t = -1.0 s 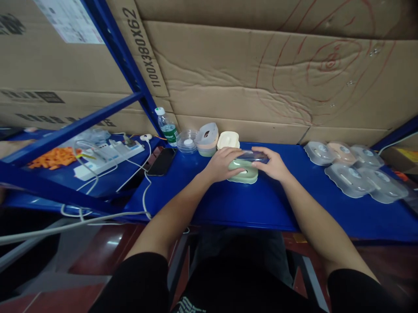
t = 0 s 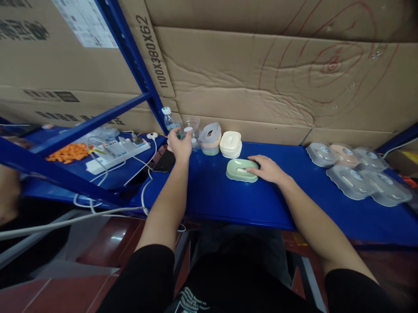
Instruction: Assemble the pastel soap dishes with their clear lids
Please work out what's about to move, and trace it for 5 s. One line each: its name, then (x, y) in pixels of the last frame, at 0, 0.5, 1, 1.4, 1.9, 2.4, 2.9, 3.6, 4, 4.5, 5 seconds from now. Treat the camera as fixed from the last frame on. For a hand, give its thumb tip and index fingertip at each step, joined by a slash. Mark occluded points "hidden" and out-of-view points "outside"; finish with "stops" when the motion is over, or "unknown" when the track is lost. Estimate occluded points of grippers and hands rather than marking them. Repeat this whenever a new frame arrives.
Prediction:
green soap dish: (242, 170) (241, 170) (246, 157) (248, 153) (253, 145) (210, 127) stops
clear plastic lid: (187, 130) (191, 137) stops
cream soap dish tray: hidden hidden hidden (246, 174) (246, 174) (246, 174) (247, 148) (230, 142) stops
grey soap dish: (321, 156) (321, 156) (321, 156) (321, 156) (321, 156) (321, 156) (321, 156) (321, 156) (321, 156) (324, 158) (272, 159)
clear plastic lid: (322, 152) (322, 152) (322, 152) (322, 152) (322, 152) (322, 152) (322, 152) (322, 152) (322, 152) (325, 154) (273, 154)
left hand: (189, 133)/(180, 129) (199, 133)/(194, 127) (244, 172)/(238, 139) (238, 161)/(241, 141) (243, 162)/(238, 155) (211, 139)/(202, 132) (212, 142)/(205, 133) (213, 141)/(202, 129) (213, 142)/(202, 129) (219, 141)/(209, 128) (237, 157)/(234, 144)
right hand: (246, 170)/(246, 159) (245, 184)/(242, 159) (249, 167)/(250, 149) (257, 153)/(256, 148) (285, 137)/(267, 144) (256, 169)/(257, 168) (257, 154)/(259, 156) (240, 142)/(241, 140) (233, 150)/(235, 147) (291, 146)/(301, 137) (265, 160)/(272, 149)

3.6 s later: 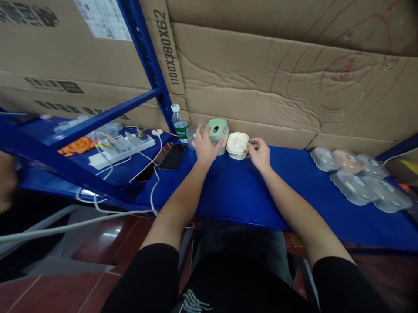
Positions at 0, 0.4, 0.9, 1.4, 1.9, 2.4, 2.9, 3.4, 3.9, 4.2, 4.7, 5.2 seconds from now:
grey soap dish: (325, 161) (325, 161) (331, 163) (279, 162) (270, 167) (271, 168) (271, 168) (271, 168) (269, 165) (267, 168) (267, 164) (274, 161)
clear plastic lid: (326, 157) (326, 157) (331, 159) (279, 157) (270, 163) (272, 166) (197, 116) (197, 134) (199, 135) stops
left hand: (221, 142)/(210, 128) (221, 142)/(211, 129) (228, 142)/(219, 128) (245, 158)/(243, 145) (253, 170)/(258, 153) (254, 175)/(259, 164) (204, 130)/(196, 127) (202, 139)/(196, 129) (223, 140)/(217, 131) (259, 181)/(261, 158) (255, 184)/(260, 151) (258, 181)/(263, 156)
right hand: (248, 144)/(248, 142) (240, 151)/(242, 148) (297, 150)/(307, 141) (271, 162)/(278, 152) (274, 165)/(266, 156) (293, 147)/(262, 159) (283, 149)/(281, 152) (276, 156)/(275, 155) (265, 177)/(263, 160) (261, 178)/(258, 164) (269, 167)/(265, 160) (301, 148)/(274, 153)

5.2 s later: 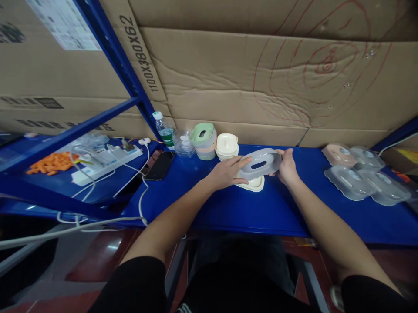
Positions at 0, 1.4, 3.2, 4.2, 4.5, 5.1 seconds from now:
grey soap dish: (259, 163) (201, 129) stops
cream soap dish tray: (252, 183) (251, 164) (229, 141) stops
clear plastic lid: (349, 181) (349, 181) (349, 181) (253, 169) (251, 173) (183, 119)
left hand: (249, 185)/(252, 158) (252, 181)/(250, 170) (233, 160)/(234, 150) (245, 174)/(248, 159) (246, 177)/(253, 164) (172, 132)/(165, 129)
right hand: (289, 146)/(264, 153) (262, 164)/(262, 165) (294, 160)/(306, 152) (256, 176)/(251, 160) (262, 172)/(255, 166) (260, 164)/(260, 156)

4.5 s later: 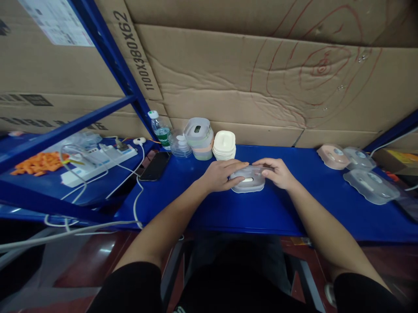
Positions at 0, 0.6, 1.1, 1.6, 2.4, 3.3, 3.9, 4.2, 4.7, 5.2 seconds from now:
grey soap dish: (248, 181) (248, 181) (248, 181) (248, 180) (247, 171) (255, 164) (256, 162) (218, 120) (197, 126) (195, 128)
clear plastic lid: (248, 173) (180, 119) (172, 128) (181, 142) stops
cream soap dish tray: hidden hidden hidden hidden hidden (245, 184) (245, 184) (245, 184) (250, 166) (223, 140)
left hand: (243, 177)/(250, 164) (168, 132)/(161, 128) (162, 134)/(158, 131) (170, 133)/(169, 131) (244, 185)/(245, 162) (240, 172)/(242, 157) (244, 181)/(244, 167) (216, 146)/(207, 137) (198, 138)/(178, 123) (215, 148)/(201, 132)
right hand: (259, 172)/(252, 167) (257, 164)/(257, 156) (254, 167)/(252, 161) (253, 194)/(246, 167) (249, 180)/(248, 158) (270, 152)/(261, 162) (273, 147)/(269, 156) (254, 167)/(254, 160) (258, 163)/(258, 165) (231, 126)/(238, 140)

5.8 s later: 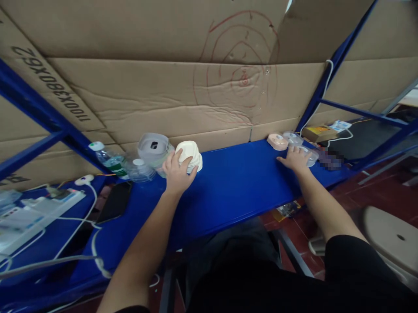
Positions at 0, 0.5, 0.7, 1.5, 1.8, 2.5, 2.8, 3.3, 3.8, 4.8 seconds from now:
grey soap dish: (308, 158) (250, 173) (227, 173) (221, 174) (221, 174) (216, 171) (215, 168) (223, 166) (186, 148) (182, 147)
clear plastic lid: (309, 155) (250, 169) (227, 168) (174, 149) (111, 154) (137, 168) stops
left hand: (196, 167)/(192, 160) (201, 171)/(195, 160) (209, 176)/(204, 164) (181, 164)/(167, 168) (129, 162)/(117, 163) (211, 181)/(205, 164) (202, 176)/(205, 164) (207, 178)/(212, 170) (192, 163)/(186, 161) (210, 183)/(209, 173)
right hand: (277, 157)/(289, 147) (250, 182)/(254, 161) (227, 183)/(225, 158) (240, 144)/(218, 160) (231, 148)/(221, 156) (222, 184)/(212, 167) (220, 177)/(212, 164) (225, 148)/(222, 159) (216, 164)/(219, 165) (221, 169)/(219, 171)

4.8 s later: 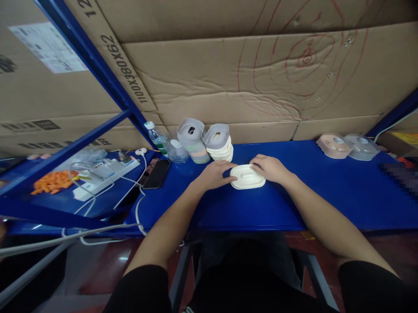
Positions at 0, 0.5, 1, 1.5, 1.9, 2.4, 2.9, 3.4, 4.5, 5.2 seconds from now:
grey soap dish: (217, 136) (216, 134) (203, 116) (188, 124) (191, 126) stops
cream soap dish tray: (248, 177) (247, 169) (243, 141) (222, 138) stops
pink soap dish: (334, 147) (334, 147) (334, 147) (334, 147) (334, 147) (327, 143) (290, 156) (248, 171) stops
clear plastic lid: (334, 143) (334, 143) (334, 143) (334, 143) (334, 143) (328, 139) (293, 149) (247, 163) (154, 121) (175, 147)
left hand: (237, 178)/(238, 168) (229, 161)/(224, 147) (203, 145)/(205, 141) (190, 137)/(186, 126) (213, 151)/(213, 149) (236, 176)/(237, 171) (237, 176)/(237, 168) (238, 177)/(238, 158) (168, 141)/(163, 137) (185, 144)/(185, 140)
right hand: (252, 166)/(250, 167) (254, 159)/(251, 159) (254, 145)/(259, 142) (234, 137)/(235, 141) (243, 148)/(248, 133) (310, 146)/(327, 141) unknown

